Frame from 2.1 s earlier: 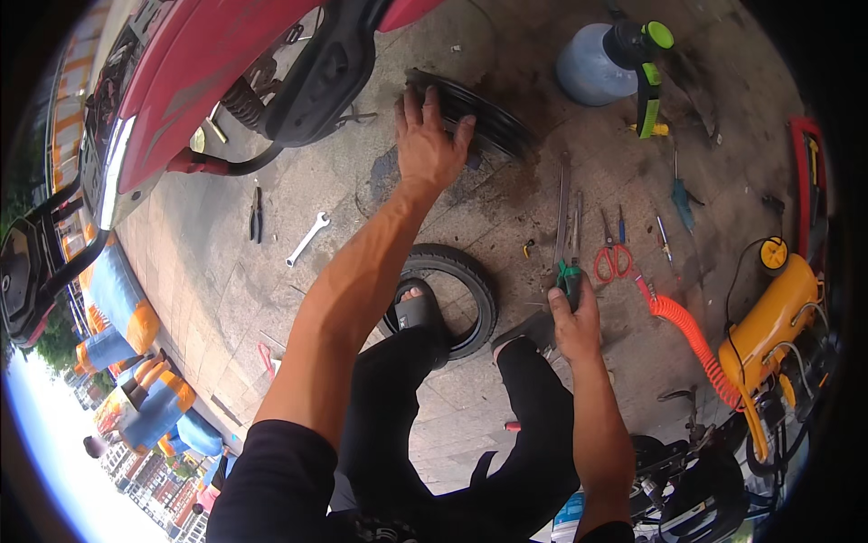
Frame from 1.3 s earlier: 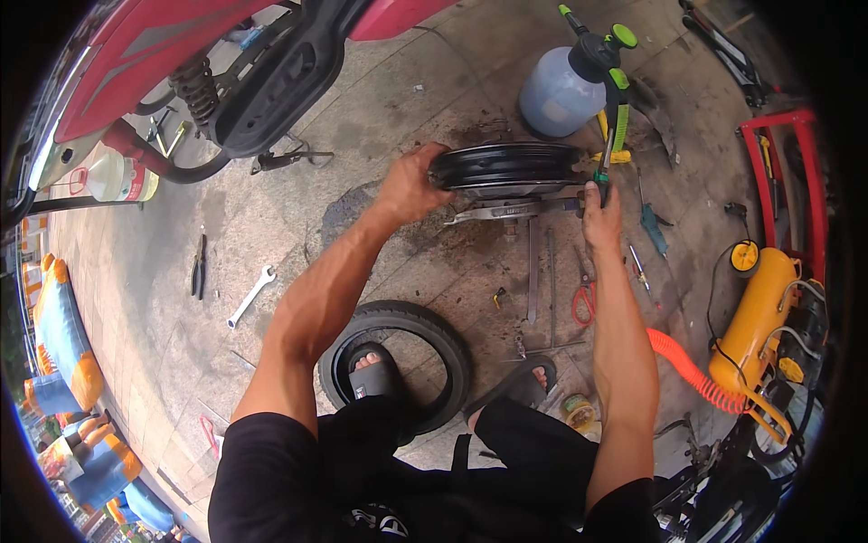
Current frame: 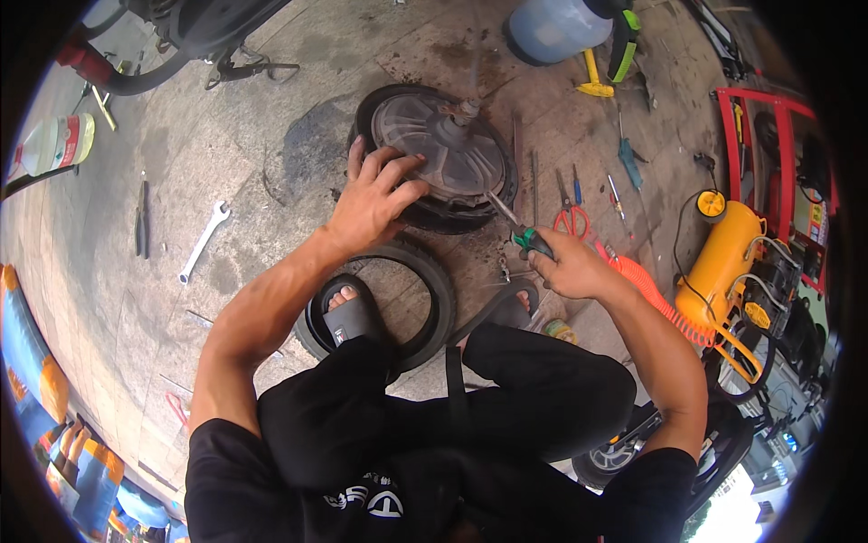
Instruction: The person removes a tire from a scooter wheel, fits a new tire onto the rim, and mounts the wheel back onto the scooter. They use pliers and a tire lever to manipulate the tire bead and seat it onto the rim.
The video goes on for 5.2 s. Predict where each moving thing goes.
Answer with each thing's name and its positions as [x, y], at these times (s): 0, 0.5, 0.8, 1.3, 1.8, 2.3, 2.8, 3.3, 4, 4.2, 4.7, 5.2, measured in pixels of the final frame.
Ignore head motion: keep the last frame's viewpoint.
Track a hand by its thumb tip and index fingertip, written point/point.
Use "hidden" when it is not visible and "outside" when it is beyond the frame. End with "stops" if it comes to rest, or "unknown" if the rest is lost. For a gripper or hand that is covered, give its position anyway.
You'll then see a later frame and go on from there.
green-handled needle-nose pliers: [522, 235] [517, 254] [510, 243] [494, 229] [486, 249] [467, 257] [465, 257] [474, 256] [492, 231] [485, 241] [495, 202] [568, 190]
right hand: [533, 261]/[531, 251] [523, 273]/[523, 267] [521, 265]/[529, 264] [501, 250]/[510, 251] [489, 268]/[473, 263] [464, 274]/[445, 259] [464, 274]/[442, 259] [473, 282]/[466, 261] [511, 262]/[510, 226] [490, 279]/[491, 268] [501, 231]/[472, 194] [560, 201]/[552, 194]

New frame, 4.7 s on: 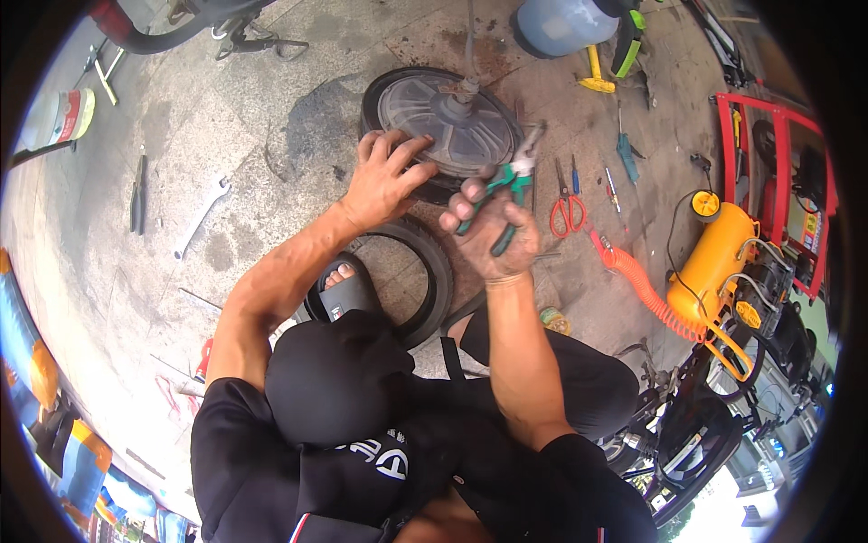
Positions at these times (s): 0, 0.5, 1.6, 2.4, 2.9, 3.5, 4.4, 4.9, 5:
black scooter wheel rim with hub motor: [445, 132] [445, 135] [475, 93] [472, 75] [471, 58] stops
green-handled needle-nose pliers: [511, 179] [575, 178] [557, 130] [566, 105] [590, 132] [591, 84] [559, 58] [572, 64] [567, 59]
left hand: [408, 198]/[438, 168] [406, 196]/[433, 166] [463, 89]/[490, 53] [475, 78]/[492, 36] [467, 57]/[478, 16] [465, 53]/[483, 13] stops
right hand: [516, 209]/[487, 171] [568, 188]/[559, 181] [571, 162]/[577, 119] [568, 125]/[576, 104] [579, 139]/[584, 129] [591, 100]/[593, 71] [568, 75]/[566, 47] [580, 78]/[577, 51] [579, 74]/[572, 43]

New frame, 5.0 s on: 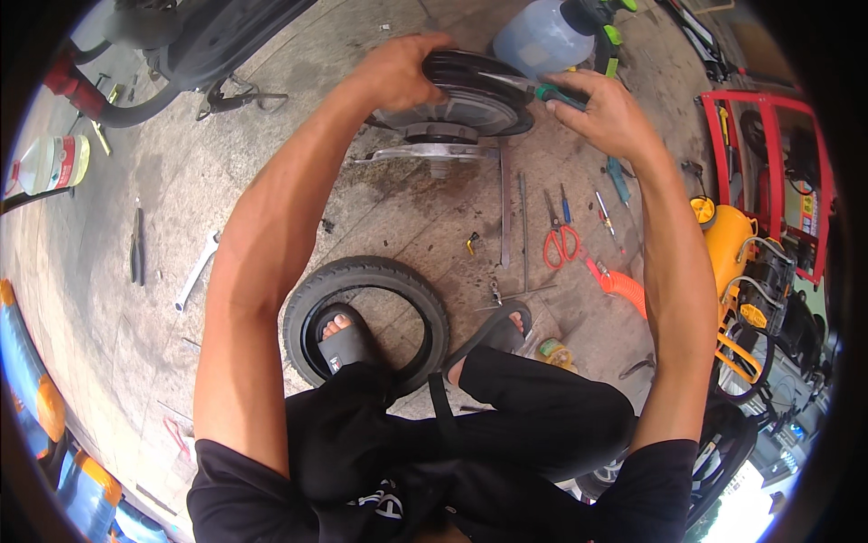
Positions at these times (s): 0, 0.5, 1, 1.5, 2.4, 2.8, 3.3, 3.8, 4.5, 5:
green-handled needle-nose pliers: [542, 91] [540, 91] [537, 90] [542, 90] [547, 79] [541, 83] [522, 98] [539, 106] [528, 103] [506, 253]
right hand: [556, 106]/[547, 72] [555, 110]/[548, 86] [553, 105]/[542, 72] [552, 105]/[544, 76] [556, 95]/[552, 64] [547, 100]/[541, 68] [535, 116]/[538, 89] [553, 120]/[552, 98] [538, 115]/[542, 98] [508, 260]/[515, 248]

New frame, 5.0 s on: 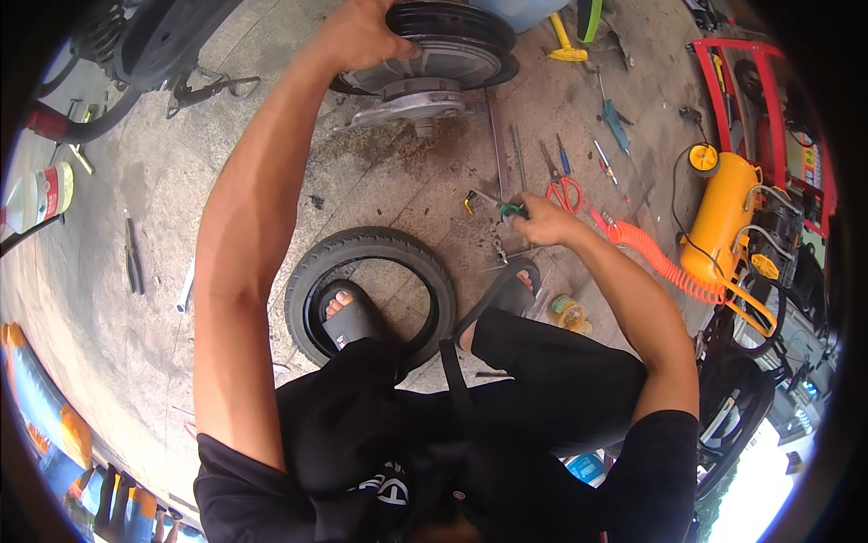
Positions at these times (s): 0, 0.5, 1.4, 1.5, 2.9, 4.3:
black scooter wheel rim with hub motor: [431, 54] [433, 55] [436, 62] [434, 63] [442, 92] [427, 76]
green-handled needle-nose pliers: [506, 209] [445, 234] stops
gold angled valve stem: [468, 204] [476, 185] [485, 7] [490, 6] [464, 45] [466, 25]
left hand: [404, 52]/[418, 11] [403, 52]/[414, 8] [410, 66]/[419, 18] [410, 70]/[418, 20] [418, 109]/[433, 62] [440, 74]/[424, 41]
right hand: [510, 217]/[515, 203] [467, 192]/[483, 181] [510, 23]/[502, 14] [514, 23]/[506, 14] [478, 105]/[484, 85] [464, 68]/[471, 63]

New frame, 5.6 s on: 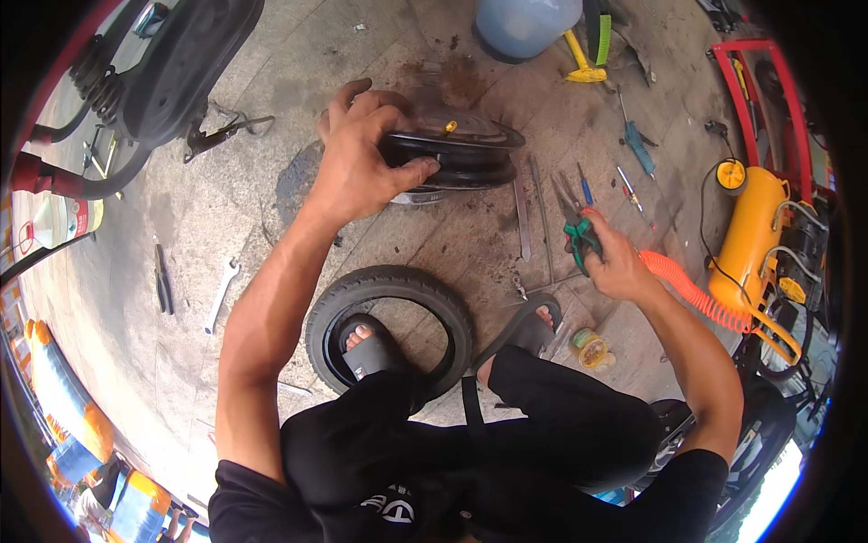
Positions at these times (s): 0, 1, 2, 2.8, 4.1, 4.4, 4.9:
black scooter wheel rim with hub motor: [437, 157] [432, 155] [437, 136] [436, 101] stops
green-handled needle-nose pliers: [576, 228] [508, 124] [515, 108] [487, 266] [480, 270] stops
gold angled valve stem: [450, 129] [450, 117] [453, 96] [446, 42] [446, 40] [456, 49] hidden
left hand: [422, 165]/[402, 137] [421, 160]/[409, 123] [431, 134]/[412, 104] [423, 60]/[402, 52] [419, 59]/[402, 54] [419, 65]/[401, 57] [430, 101]/[397, 51]
right hand: [592, 254]/[575, 223] [534, 144]/[504, 107] [531, 133]/[516, 93] [486, 277]/[499, 266] [453, 36]/[446, 36] [489, 28]/[490, 22] [539, 179]/[538, 169]

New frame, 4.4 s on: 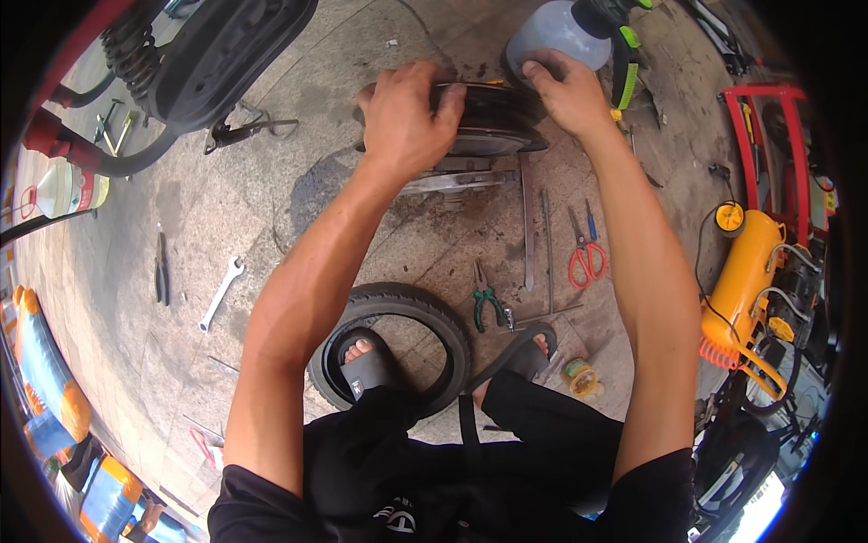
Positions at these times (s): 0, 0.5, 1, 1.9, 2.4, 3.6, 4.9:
black scooter wheel rim with hub motor: [461, 125] [466, 128] [449, 116] [433, 175] [447, 142] [432, 140] [445, 116]
black rubber scooter tire: [388, 353] [388, 353] [388, 353] [388, 353] [387, 354] [324, 324] [161, 461]
left hand: [458, 92]/[439, 81] [465, 129]/[439, 76] [446, 128]/[430, 60] [357, 416]/[356, 428] [388, 399]/[371, 409] [402, 362]/[331, 366] [284, 521]/[270, 495]
right hand: [524, 63]/[525, 57] [550, 213]/[549, 203] [474, 130]/[462, 52] [422, 149]/[418, 100] [428, 120]/[441, 73] [448, 153]/[449, 94] [470, 116]/[458, 60]

